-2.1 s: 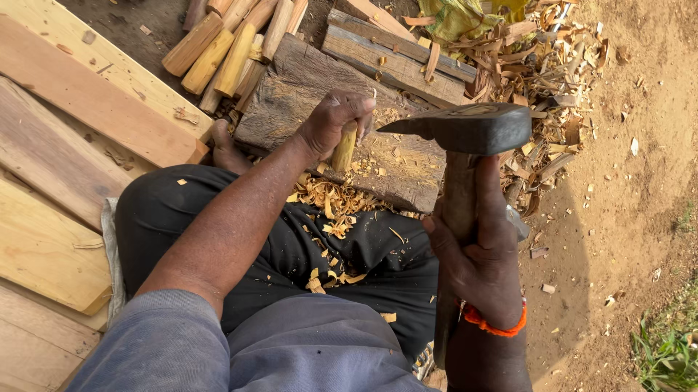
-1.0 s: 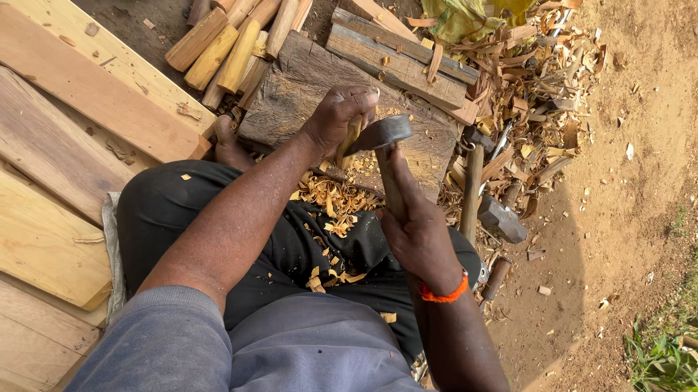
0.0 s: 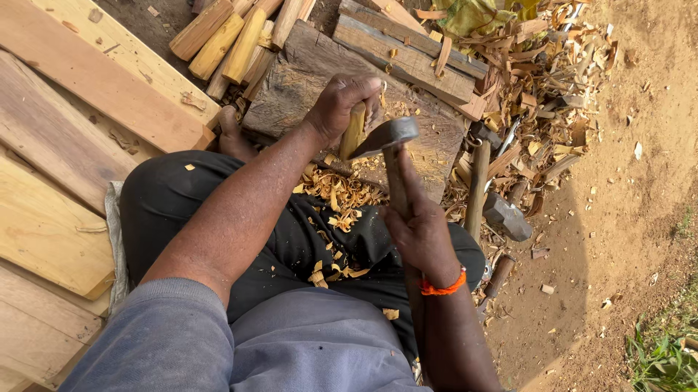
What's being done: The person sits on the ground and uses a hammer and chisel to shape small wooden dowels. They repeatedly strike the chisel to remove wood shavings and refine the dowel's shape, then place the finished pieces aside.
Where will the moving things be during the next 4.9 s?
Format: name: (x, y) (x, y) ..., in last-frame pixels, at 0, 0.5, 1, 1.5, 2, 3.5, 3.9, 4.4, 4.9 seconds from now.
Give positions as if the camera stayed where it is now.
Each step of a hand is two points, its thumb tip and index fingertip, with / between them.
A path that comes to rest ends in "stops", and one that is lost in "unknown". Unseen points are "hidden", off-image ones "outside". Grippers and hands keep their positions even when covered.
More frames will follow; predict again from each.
adze with steel head and wooden handle: (394, 171) (392, 176) (390, 179) (438, 172) (436, 168) (402, 176) (415, 171) (400, 174) (406, 172)
left hand: (376, 80)/(364, 105) (370, 68)/(363, 96) (366, 64)/(360, 94) (373, 94)/(364, 100) (370, 93)/(361, 101) (367, 97)/(361, 105) (372, 97)/(364, 104) (370, 94)/(361, 101) (363, 69)/(360, 103)
right hand: (382, 207)/(403, 145) (384, 211)/(398, 149) (384, 213)/(400, 159) (415, 222)/(461, 154) (412, 214)/(456, 150) (387, 216)/(413, 155) (401, 218)/(433, 155) (390, 213)/(415, 153) (393, 215)/(418, 156)

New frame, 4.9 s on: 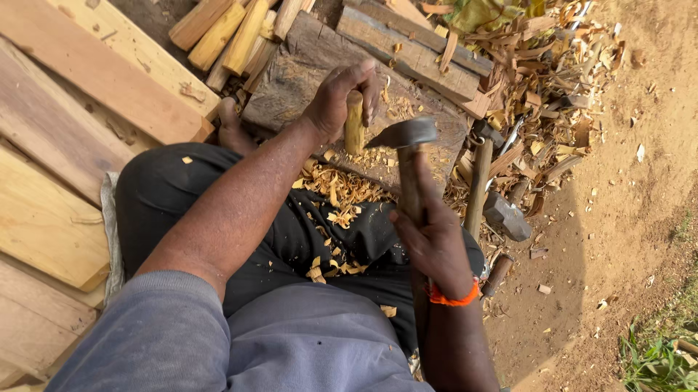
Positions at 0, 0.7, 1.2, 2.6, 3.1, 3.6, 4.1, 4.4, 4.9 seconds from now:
adze with steel head and wooden handle: (408, 171) (406, 173) (391, 166) (396, 166) (393, 165) (384, 170) (401, 173) (398, 169) (385, 166)
left hand: (368, 65)/(363, 100) (367, 65)/(359, 100) (366, 66)/(358, 96) (382, 78)/(368, 106) (382, 72)/(368, 106) (375, 64)/(365, 101) (381, 65)/(368, 99) stops
right hand: (394, 215)/(420, 155) (393, 210)/(418, 150) (385, 208)/(404, 148) (389, 210)/(412, 149) (389, 212)/(407, 150) (382, 214)/(393, 153) (384, 214)/(408, 151) (387, 211)/(412, 145) (378, 208)/(394, 142)

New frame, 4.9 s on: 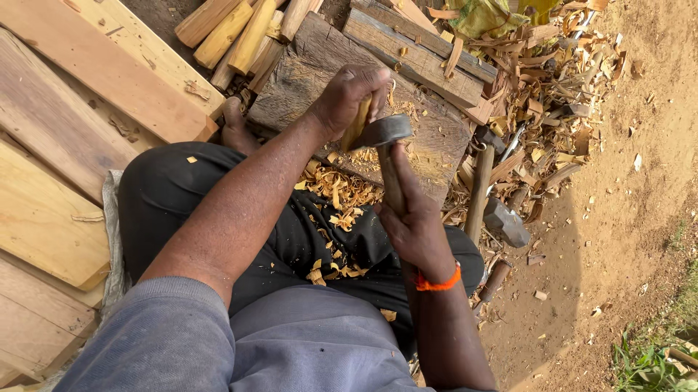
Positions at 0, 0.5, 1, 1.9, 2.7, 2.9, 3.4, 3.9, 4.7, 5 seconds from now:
adze with steel head and wooden handle: (388, 169) (377, 172) (375, 170) (424, 169) (379, 175) (422, 174) (420, 174) (389, 182) (436, 156) (390, 171)
left hand: (387, 72)/(371, 105) (384, 71)/(369, 105) (379, 68)/(366, 95) (384, 80)/(370, 100) (389, 87)/(371, 107) (378, 80)/(364, 104) (378, 67)/(364, 92) (376, 48)/(372, 86) (389, 89)/(378, 101) (393, 85)/(376, 102)
right hand: (379, 210)/(398, 145) (372, 213)/(385, 148) (372, 209)/(382, 144) (408, 219)/(443, 155) (375, 214)/(389, 150) (408, 223)/(440, 164) (403, 216)/(440, 155) (378, 222)/(405, 165) (413, 209)/(459, 145) (378, 211)/(401, 147)

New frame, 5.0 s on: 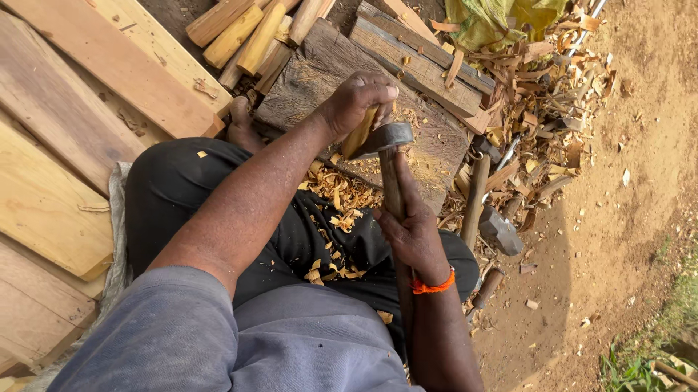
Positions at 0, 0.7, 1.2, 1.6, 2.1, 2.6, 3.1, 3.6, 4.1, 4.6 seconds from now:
adze with steel head and wooden handle: (389, 173) (439, 169) (412, 183) (412, 169) (417, 172) (382, 186) (405, 208) (405, 208) (405, 208) (395, 179)
short yellowish wooden dowel: (359, 131) (350, 126) (352, 130) (360, 125) (356, 126) (361, 127) (350, 148) (356, 137) (356, 132) (353, 120)
left hand: (393, 92)/(376, 108) (379, 80)/(372, 95) (386, 91)/(373, 108) (390, 87)/(381, 103) (385, 85)/(373, 97) (384, 55)/(381, 94) (405, 119)/(379, 126) (400, 106)/(380, 115) (385, 69)/(367, 98) (367, 61)/(361, 96)
right hand: (377, 212)/(400, 151) (416, 216)/(463, 153) (395, 227)/(432, 169) (396, 216)/(425, 159) (400, 218)/(434, 156) (372, 224)/(397, 174) (481, 288)/(511, 273) outside (399, 230)/(432, 197) (379, 232)/(407, 177)

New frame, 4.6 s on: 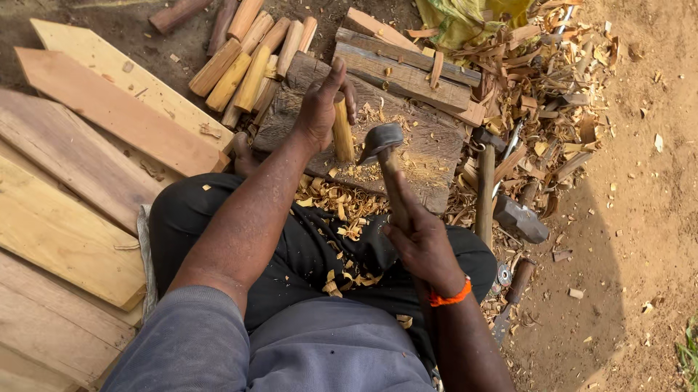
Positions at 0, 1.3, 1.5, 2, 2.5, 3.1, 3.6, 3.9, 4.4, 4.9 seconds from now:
adze with steel head and wooden handle: (390, 176) (403, 169) (365, 174) (362, 177) (365, 178) (390, 210) (375, 155) (403, 138) (374, 154) (417, 141)
short yellowish wooden dowel: (341, 128) (337, 141) (335, 125) (339, 130) (334, 116) (342, 119) (339, 116) (336, 115) (340, 127) (333, 117)
left hand: (340, 70)/(345, 104) (351, 90)/(342, 113) (354, 79)/(350, 93) (361, 82)/(349, 99) (342, 62)/(339, 84) (346, 60)/(348, 80) (354, 57)/(352, 77) (355, 68)/(347, 79) (357, 62)/(344, 86) (346, 68)/(342, 95)
right hand: (387, 231)/(401, 172) (397, 223)/(413, 164) (366, 215)/(370, 163) (392, 183)/(377, 165) (360, 207)/(385, 159) (449, 337)/(478, 302) (382, 209)/(391, 146) (393, 206)/(421, 130) (381, 209)/(392, 151) (406, 205)/(424, 142)

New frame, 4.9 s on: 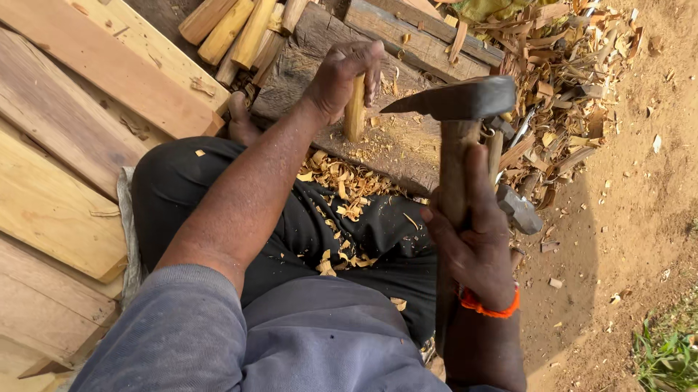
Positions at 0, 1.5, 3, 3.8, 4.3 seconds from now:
adze with steel head and wooden handle: (455, 156) (462, 158) (414, 153) (435, 148) (431, 149)
left hand: (379, 57)/(367, 86) (391, 70)/(374, 89) (385, 60)/(383, 79) (391, 76)/(375, 101) (390, 69)/(374, 96)
right hand: (424, 216)/(460, 156) (426, 217)/(478, 149) (401, 207)/(428, 147) (412, 208)/(445, 146) (412, 210)/(445, 151)

